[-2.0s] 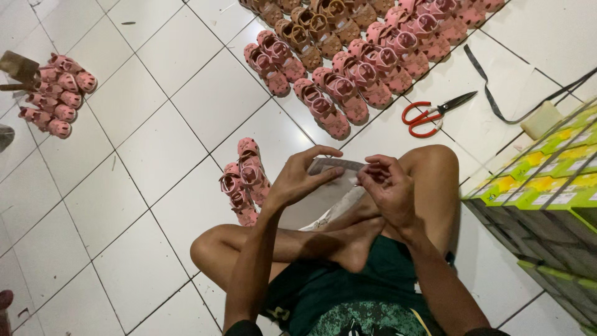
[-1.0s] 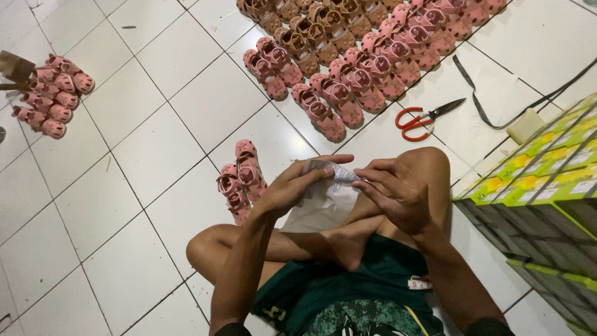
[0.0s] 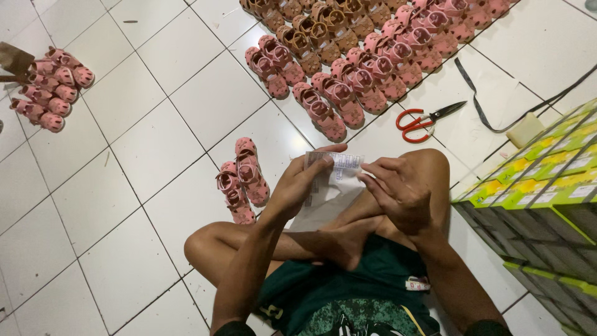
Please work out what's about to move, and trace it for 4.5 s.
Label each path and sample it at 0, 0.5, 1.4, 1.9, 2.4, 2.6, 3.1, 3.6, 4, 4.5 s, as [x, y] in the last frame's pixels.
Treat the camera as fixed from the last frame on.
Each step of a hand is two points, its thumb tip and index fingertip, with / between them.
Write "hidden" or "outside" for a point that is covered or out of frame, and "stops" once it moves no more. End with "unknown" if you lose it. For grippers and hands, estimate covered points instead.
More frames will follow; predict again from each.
white sticker sheet: [325, 194] [333, 195] [340, 192] [339, 196] [334, 199] [333, 191] [329, 208] [329, 214] [330, 222] [329, 220]
small grey label sticker: hidden hidden hidden hidden [368, 133] [385, 134] [382, 140] [368, 144] hidden hidden
left hand: [330, 160]/[345, 149] [340, 169]/[351, 154] [342, 172]/[351, 158] [337, 167]/[350, 155] [347, 156]/[354, 168] [340, 163]/[350, 164] [343, 158]/[348, 164] [347, 159]/[355, 165] [348, 163]/[355, 172] [346, 163]/[353, 170]
right hand: [362, 178]/[366, 163] [360, 177]/[364, 158] [363, 167]/[369, 152] [364, 172]/[369, 165] [363, 177]/[380, 143] [375, 164]/[394, 132] [371, 167]/[391, 143] [361, 171]/[378, 149] [358, 179]/[367, 158] [357, 185]/[363, 165]

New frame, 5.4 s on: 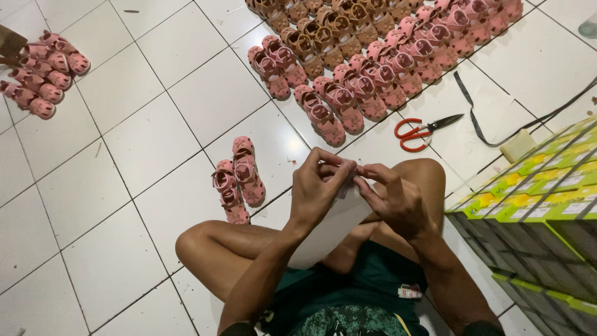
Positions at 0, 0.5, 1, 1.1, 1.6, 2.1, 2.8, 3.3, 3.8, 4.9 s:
white sticker sheet: [331, 224] [335, 226] [339, 220] [339, 218] [346, 209] [330, 203] [317, 196] stops
small grey label sticker: hidden [370, 156] [373, 152] [372, 153] [414, 139] [400, 142] [384, 147] [336, 170] [325, 181] [342, 176]
small grey label sticker: hidden hidden hidden hidden hidden [367, 158] [376, 171] [332, 191] [339, 196] [329, 182]
left hand: [350, 163]/[341, 164] [353, 167]/[350, 161] [368, 184]/[359, 157] [366, 182]/[359, 158] [370, 157]/[358, 133] [352, 159]/[368, 158] [334, 163]/[342, 156] [319, 178]/[324, 173] [318, 186]/[316, 183] [266, 188]/[239, 186]
right hand: [357, 184]/[368, 166] [366, 179]/[381, 157] [369, 177]/[382, 154] [369, 177]/[382, 154] [403, 155]/[421, 139] [385, 165]/[406, 144] [382, 169]/[391, 148] [352, 181]/[343, 169] [348, 175]/[339, 164] [353, 179]/[348, 177]

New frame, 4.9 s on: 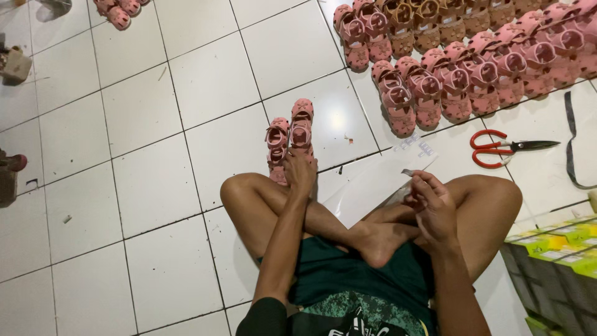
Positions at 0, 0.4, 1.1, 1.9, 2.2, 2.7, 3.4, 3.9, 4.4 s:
pink child's sandal with bow: [300, 147] [324, 163] [325, 187] [327, 192] [338, 174] [343, 175] [360, 170] [364, 174] [362, 175]
small grey label sticker: [407, 172] [403, 153] [407, 152] [405, 161] [410, 157] [398, 155] [386, 149] stops
small grey label sticker: [392, 174] [389, 169] [389, 168] [379, 179] [386, 175] [376, 173] [369, 179] hidden hidden
left hand: [315, 159]/[289, 149] [318, 180]/[308, 154] [324, 160]/[348, 153] [322, 165]/[349, 152] [317, 153]/[336, 154] [332, 166]/[345, 162] [374, 195]/[352, 154] [355, 192]/[344, 149] [355, 191]/[354, 158]
right hand: [419, 179]/[412, 175] [409, 175]/[408, 158] [413, 183]/[412, 157] [416, 198]/[411, 165] [421, 192]/[415, 162] [408, 186]/[404, 160] [381, 182]/[393, 153] [376, 184]/[391, 153] [375, 185]/[389, 154]

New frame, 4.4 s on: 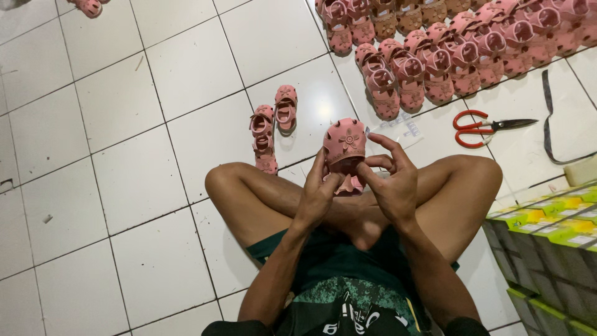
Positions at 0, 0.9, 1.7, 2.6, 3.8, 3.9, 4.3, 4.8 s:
small grey label sticker: [368, 131] [367, 131] [368, 134] [370, 133] [369, 135] [370, 135] [376, 137] [378, 142]
left hand: [340, 174]/[337, 141] [340, 172]/[342, 151] stops
right hand: [359, 167]/[371, 136] [359, 167]/[369, 137] [361, 170]/[371, 139] [361, 170]/[374, 139] [360, 170]/[375, 140] [361, 171]/[375, 141] [369, 167]/[382, 143] [367, 177]/[383, 148]

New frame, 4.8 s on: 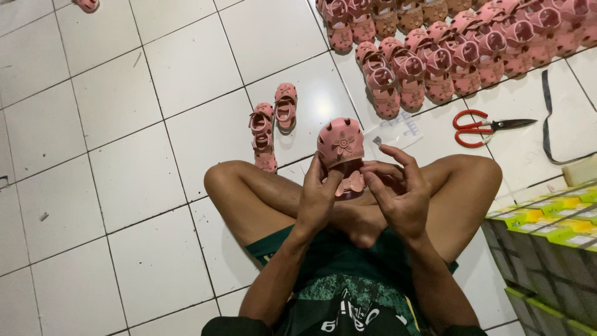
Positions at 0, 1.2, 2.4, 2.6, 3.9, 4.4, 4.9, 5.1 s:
pink child's sandal with bow: [342, 157] [338, 153] [348, 166] [350, 168] [355, 169] [357, 165] stops
small grey label sticker: [378, 141] [375, 133] [411, 126] [407, 125] [405, 129] [411, 134] [406, 142] [402, 144]
left hand: [342, 166]/[343, 152] [311, 152]/[336, 147] [356, 184]/[342, 151] [359, 186]/[344, 153] [363, 184]/[348, 151] [359, 184]/[351, 160] [364, 183]/[353, 159] [365, 184]/[352, 161]
right hand: [367, 176]/[383, 147] [368, 168]/[380, 141] [375, 182]/[415, 135] [375, 178]/[412, 133] [380, 178]/[413, 135] [381, 183]/[417, 141] [376, 186]/[414, 148] [372, 186]/[409, 150]

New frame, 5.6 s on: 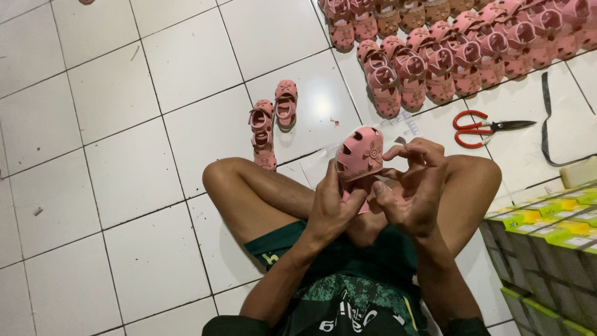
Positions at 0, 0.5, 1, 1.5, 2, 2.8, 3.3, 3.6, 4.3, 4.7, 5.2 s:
pink child's sandal with bow: [360, 166] [356, 161] [359, 161] [363, 162] [356, 157] [360, 165] [361, 162] [358, 153] [355, 156] [355, 158] [355, 161]
small grey label sticker: [400, 141] [406, 147] [400, 146] [394, 146] [400, 150] [394, 147] [396, 147] [396, 132] [383, 129] [381, 134] [378, 140]
left hand: [363, 185]/[353, 162] [358, 178]/[347, 154] [353, 177]/[351, 158] [358, 175]/[356, 160] [352, 171]/[351, 151] [352, 180]/[357, 156] [351, 169]/[358, 154] [340, 153]/[359, 146] [347, 160]/[354, 145] [349, 160]/[355, 146] [352, 167]/[354, 151]
right hand: [375, 184]/[409, 147] [388, 177]/[415, 153] [389, 176]/[411, 151] [368, 177]/[400, 152] [376, 176]/[410, 155] [370, 177]/[403, 148] [376, 170]/[406, 149] [381, 159]/[407, 136] [367, 160]/[391, 132] [367, 162]/[390, 135] [367, 166]/[389, 140]

